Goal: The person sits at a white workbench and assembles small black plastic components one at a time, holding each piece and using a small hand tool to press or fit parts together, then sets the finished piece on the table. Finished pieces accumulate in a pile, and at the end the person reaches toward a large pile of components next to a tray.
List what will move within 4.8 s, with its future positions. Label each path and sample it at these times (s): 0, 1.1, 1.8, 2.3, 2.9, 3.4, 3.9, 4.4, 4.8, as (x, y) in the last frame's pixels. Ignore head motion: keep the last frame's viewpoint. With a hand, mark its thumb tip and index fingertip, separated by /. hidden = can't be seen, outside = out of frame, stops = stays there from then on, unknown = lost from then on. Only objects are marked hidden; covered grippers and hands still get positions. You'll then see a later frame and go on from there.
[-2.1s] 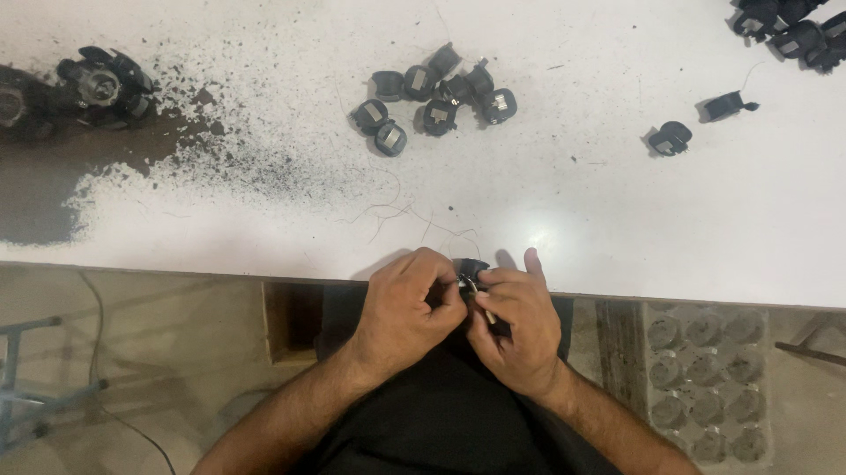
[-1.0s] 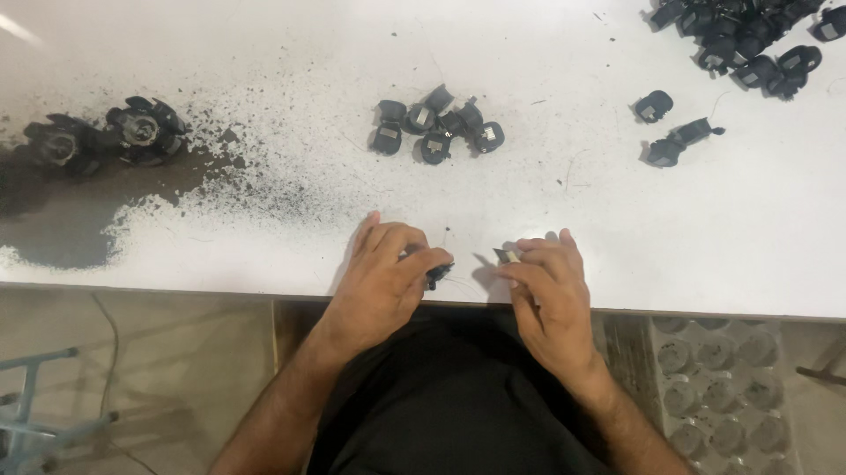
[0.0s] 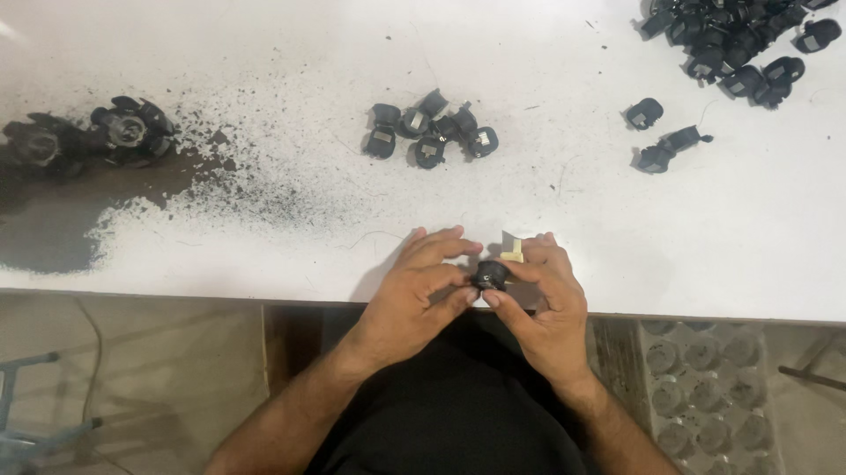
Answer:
small blade with cream handle: (513, 249) (493, 255) (482, 310) (481, 313) stops
black plastic coil bobbin: (490, 276) (466, 275) stops
left hand: (482, 297)/(477, 295) (424, 303)/(420, 295) (449, 290)/(448, 283) (460, 291)/(455, 286) (450, 289)/(449, 283) (453, 289)/(450, 280) (454, 295)/(452, 291) (455, 291)/(450, 284) (448, 291)/(445, 284)
right hand: (485, 294)/(496, 264) (461, 294)/(481, 272) (473, 305)/(478, 296) (468, 306)/(474, 298) (470, 306)/(475, 298) (468, 307)/(474, 300) (465, 308)/(470, 300) (466, 306)/(472, 301) (470, 312)/(477, 308)

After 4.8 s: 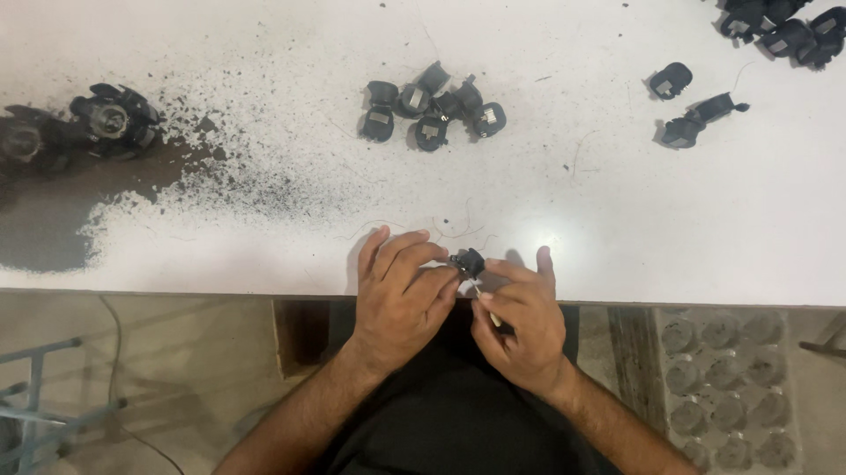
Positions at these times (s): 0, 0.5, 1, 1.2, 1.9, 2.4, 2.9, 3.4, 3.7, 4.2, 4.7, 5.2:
small blade with cream handle: (488, 307) (480, 302) (503, 236) (500, 241) (488, 253) (486, 251) (511, 263) (484, 311) (491, 304) (569, 230) (511, 238) (508, 246)
black plastic coil bobbin: (469, 263) (468, 265) (475, 261) (477, 264) (470, 275) (470, 278) (473, 270) (475, 269) (483, 268) (664, 111) stops
black plastic coil bobbin: (489, 119) (489, 119) (489, 119) (489, 119) (489, 119) (489, 119) (489, 119) (489, 119) (489, 119) (491, 196) (493, 272) (500, 273)
left hand: (455, 280)/(451, 272) (452, 282)/(452, 277) (457, 271)/(467, 244) (453, 271)/(453, 261) (439, 279)/(437, 277) (445, 280)/(445, 274) (451, 279)/(450, 273) (455, 279)/(450, 271) (464, 278)/(461, 268) (505, 121)/(487, 86) (482, 293)/(501, 251) (488, 289)/(490, 273)
right hand: (478, 301)/(485, 298) (474, 295)/(473, 293) (471, 292)/(489, 252) (471, 284)/(485, 254) (461, 295)/(477, 270) (466, 299)/(476, 271) (490, 288)/(496, 278) (475, 304)/(483, 300) (480, 301)/(488, 296) (572, 247)/(581, 236) (497, 297)/(505, 254) (492, 296)/(500, 256)

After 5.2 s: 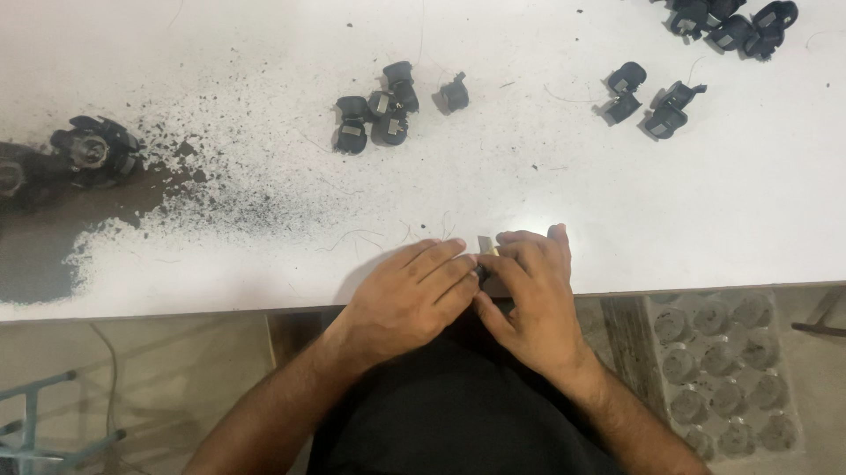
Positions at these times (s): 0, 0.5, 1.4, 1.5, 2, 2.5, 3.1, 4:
small blade with cream handle: (488, 247) (502, 250) (520, 305) (498, 308) (486, 313) (484, 315) (472, 301) (487, 254)
left hand: (468, 289)/(469, 274) (481, 337)/(442, 300) (467, 329)/(435, 294) (468, 318)/(446, 286) (458, 295)/(456, 286) (457, 295)/(454, 286) (452, 295)/(455, 287) (466, 273)/(459, 268)
right hand: (476, 296)/(480, 257) (481, 299)/(489, 260) (506, 303)/(516, 292) (493, 313)/(507, 301) (475, 309)/(486, 304) (474, 310)/(481, 306) (473, 307)/(475, 310) (465, 296)/(476, 267)

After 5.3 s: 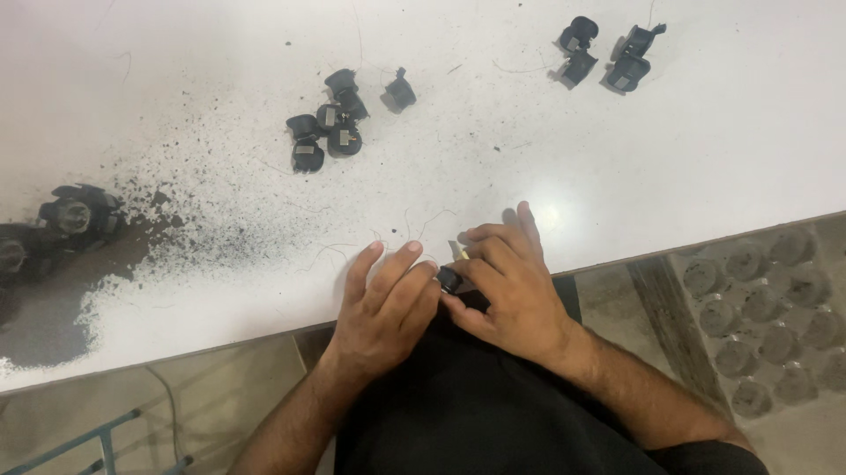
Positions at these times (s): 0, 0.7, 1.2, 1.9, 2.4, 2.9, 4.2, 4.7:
small blade with cream handle: (457, 251) (466, 251) (466, 249) (542, 184) (447, 229) (463, 237) (466, 297) (467, 298)
black plastic coil bobbin: (448, 278) (450, 280) (450, 279) (565, 82) stops
black plastic coil bobbin: (399, 91) (399, 91) (399, 91) (409, 105) (427, 261) (436, 264) stops
left hand: (435, 287)/(433, 282) (424, 296)/(422, 275) (436, 299)/(428, 281) (424, 110)/(405, 108) (423, 278)/(415, 229) (437, 291)/(430, 284) (430, 284)/(429, 283) (430, 284)/(427, 277)
right hand: (449, 302)/(455, 269) (456, 298)/(461, 268) (458, 298)/(464, 270) (525, 214)/(532, 192) (443, 280)/(440, 245) (449, 281)/(461, 252) (454, 292)/(456, 286) (457, 292)/(459, 288)

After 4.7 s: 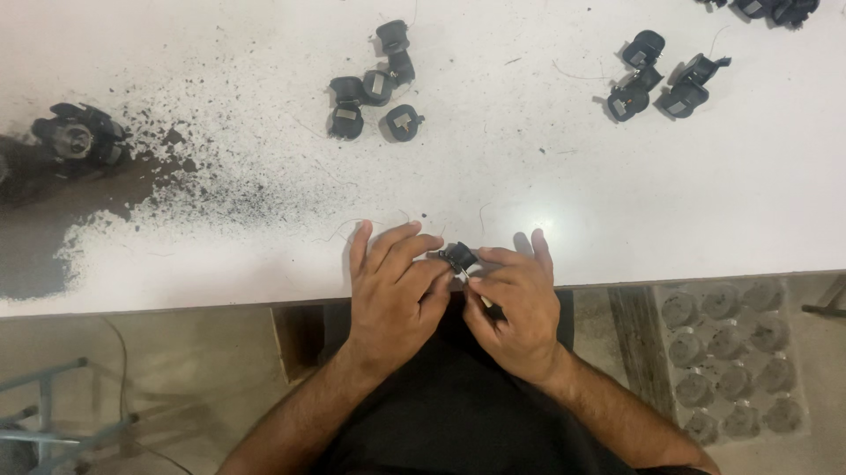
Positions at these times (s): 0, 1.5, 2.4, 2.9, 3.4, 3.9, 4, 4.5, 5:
small blade with cream handle: (481, 297) (481, 236) (484, 265) (471, 295) (524, 241) (525, 226) (522, 222) (479, 228) (459, 225)
black plastic coil bobbin: (459, 256) (456, 259) (454, 262) (461, 264) (571, 141) stops
black plastic coil bobbin: (402, 123) (402, 123) (402, 123) (402, 123) (402, 123) (404, 110) (420, 150) (471, 265) (461, 264)
left hand: (445, 277)/(444, 270) (428, 273)/(427, 268) (434, 282)/(423, 278) (439, 288)/(433, 283) (425, 255)/(428, 235) (396, 137)/(422, 99) (417, 163)/(430, 136) (461, 283)/(452, 273) (439, 288)/(428, 270)
right hand: (470, 289)/(477, 285) (460, 278)/(472, 250) (474, 286)/(477, 280) (466, 298)/(470, 294) (523, 253)/(538, 239) (529, 243)/(537, 231) (526, 241)/(522, 233) (470, 285)/(470, 246) (470, 278)/(456, 246)

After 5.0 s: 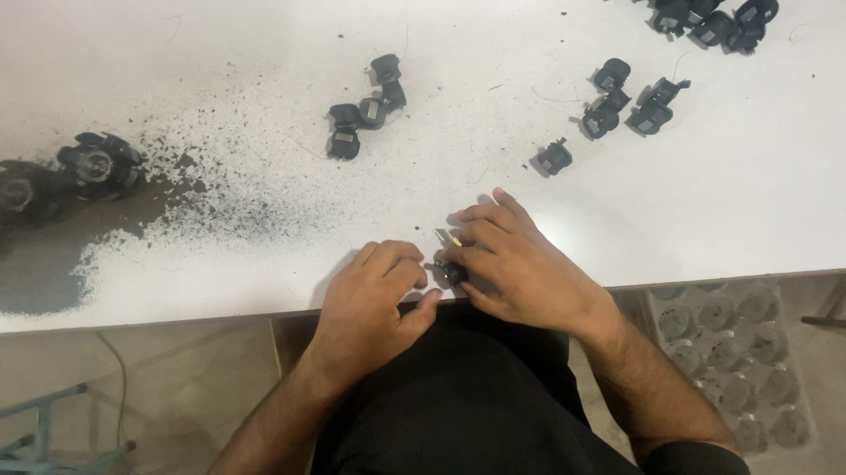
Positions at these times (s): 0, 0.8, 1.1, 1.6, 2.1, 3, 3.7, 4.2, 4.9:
small blade with cream handle: (451, 239) (445, 242) (448, 240) (448, 243) (449, 243) (443, 245) (489, 289) (465, 292) (468, 292)
left hand: (433, 298)/(422, 281) (408, 299)/(402, 295) (452, 339)/(416, 310) (417, 277)/(409, 274) (448, 299)/(443, 290) (448, 292)/(446, 288) (437, 298)/(438, 275) (435, 287)/(436, 261) (436, 281)/(430, 268)
right hand: (463, 289)/(449, 258) (462, 288)/(443, 260) (459, 291)/(445, 255) (468, 293)/(446, 255) (469, 292)/(450, 259) (457, 295)/(442, 267) (482, 295)/(494, 276) (461, 298)/(472, 290) (459, 294)/(468, 287)

